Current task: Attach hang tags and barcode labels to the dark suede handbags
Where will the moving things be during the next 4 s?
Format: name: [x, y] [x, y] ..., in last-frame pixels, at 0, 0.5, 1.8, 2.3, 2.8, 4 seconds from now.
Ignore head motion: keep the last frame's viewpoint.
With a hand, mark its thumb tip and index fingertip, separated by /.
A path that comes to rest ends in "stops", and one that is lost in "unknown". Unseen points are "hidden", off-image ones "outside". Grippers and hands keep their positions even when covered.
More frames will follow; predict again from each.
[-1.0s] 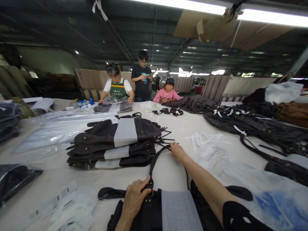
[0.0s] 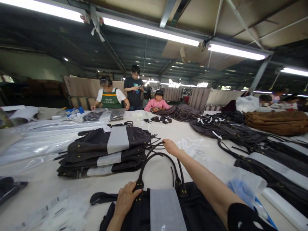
dark suede handbag with white paper band: [165, 210] [163, 205] [172, 185] [169, 177] [169, 176] outside
white paper tie strip: hidden hidden hidden [179, 145] [178, 144] [158, 165]
left hand: [139, 189]/[140, 183] [138, 188]/[139, 181] [164, 169]/[160, 172] [163, 170]/[161, 173] [164, 169]/[162, 173] [164, 174]/[153, 163]
right hand: [164, 143]/[163, 143] [159, 155]/[160, 154] [177, 147]/[178, 147] [181, 149]/[180, 150] [180, 147]/[178, 148] [162, 175]/[165, 175]

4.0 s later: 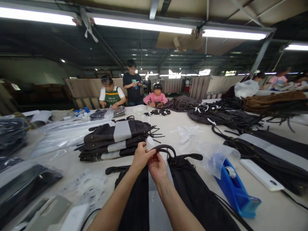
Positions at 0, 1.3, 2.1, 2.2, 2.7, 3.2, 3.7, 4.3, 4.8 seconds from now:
dark suede handbag with white paper band: [161, 202] [163, 202] [161, 196] [161, 195] [160, 193] [161, 196] [162, 195] [158, 182] [158, 186]
white paper tie strip: [152, 145] [159, 149] [157, 153] [157, 152] [158, 157] [156, 155] [161, 146] [160, 146] [160, 136]
left hand: [155, 149]/[148, 144] [155, 149]/[157, 149] [153, 152]/[157, 146] [153, 152]/[157, 146] [153, 154]/[159, 150] [155, 153]/[156, 152] [161, 155]/[161, 155] [159, 155]/[164, 149] [152, 154]/[158, 143]
right hand: [155, 152]/[156, 151] [159, 152]/[157, 155] [157, 153]/[160, 161] [157, 153]/[160, 161] [162, 145]/[161, 149] [158, 147]/[158, 151] [160, 132]/[161, 136] [156, 136]/[157, 143] [161, 126]/[160, 124]

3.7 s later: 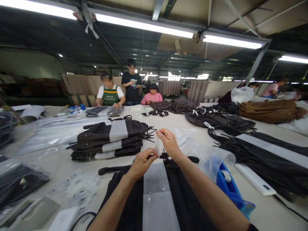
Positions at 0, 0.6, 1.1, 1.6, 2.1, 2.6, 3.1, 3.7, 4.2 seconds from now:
dark suede handbag with white paper band: [157, 199] [154, 184] [154, 189] [157, 204] [157, 204] [157, 204] [161, 222] [161, 217] [162, 210]
white paper tie strip: [158, 148] [157, 147] [157, 137] [148, 138] stops
left hand: [158, 157]/[158, 156] [156, 157]/[161, 150] [149, 155]/[155, 144] [138, 170]/[139, 161] [138, 170]/[138, 160] [142, 170]/[145, 161] [112, 177]/[114, 173] outside outside
right hand: [158, 133]/[159, 137] [154, 136]/[154, 144] [160, 126]/[158, 125] [161, 154]/[159, 148] [161, 158]/[161, 155] [162, 163]/[163, 157] [169, 177]/[167, 170] outside outside

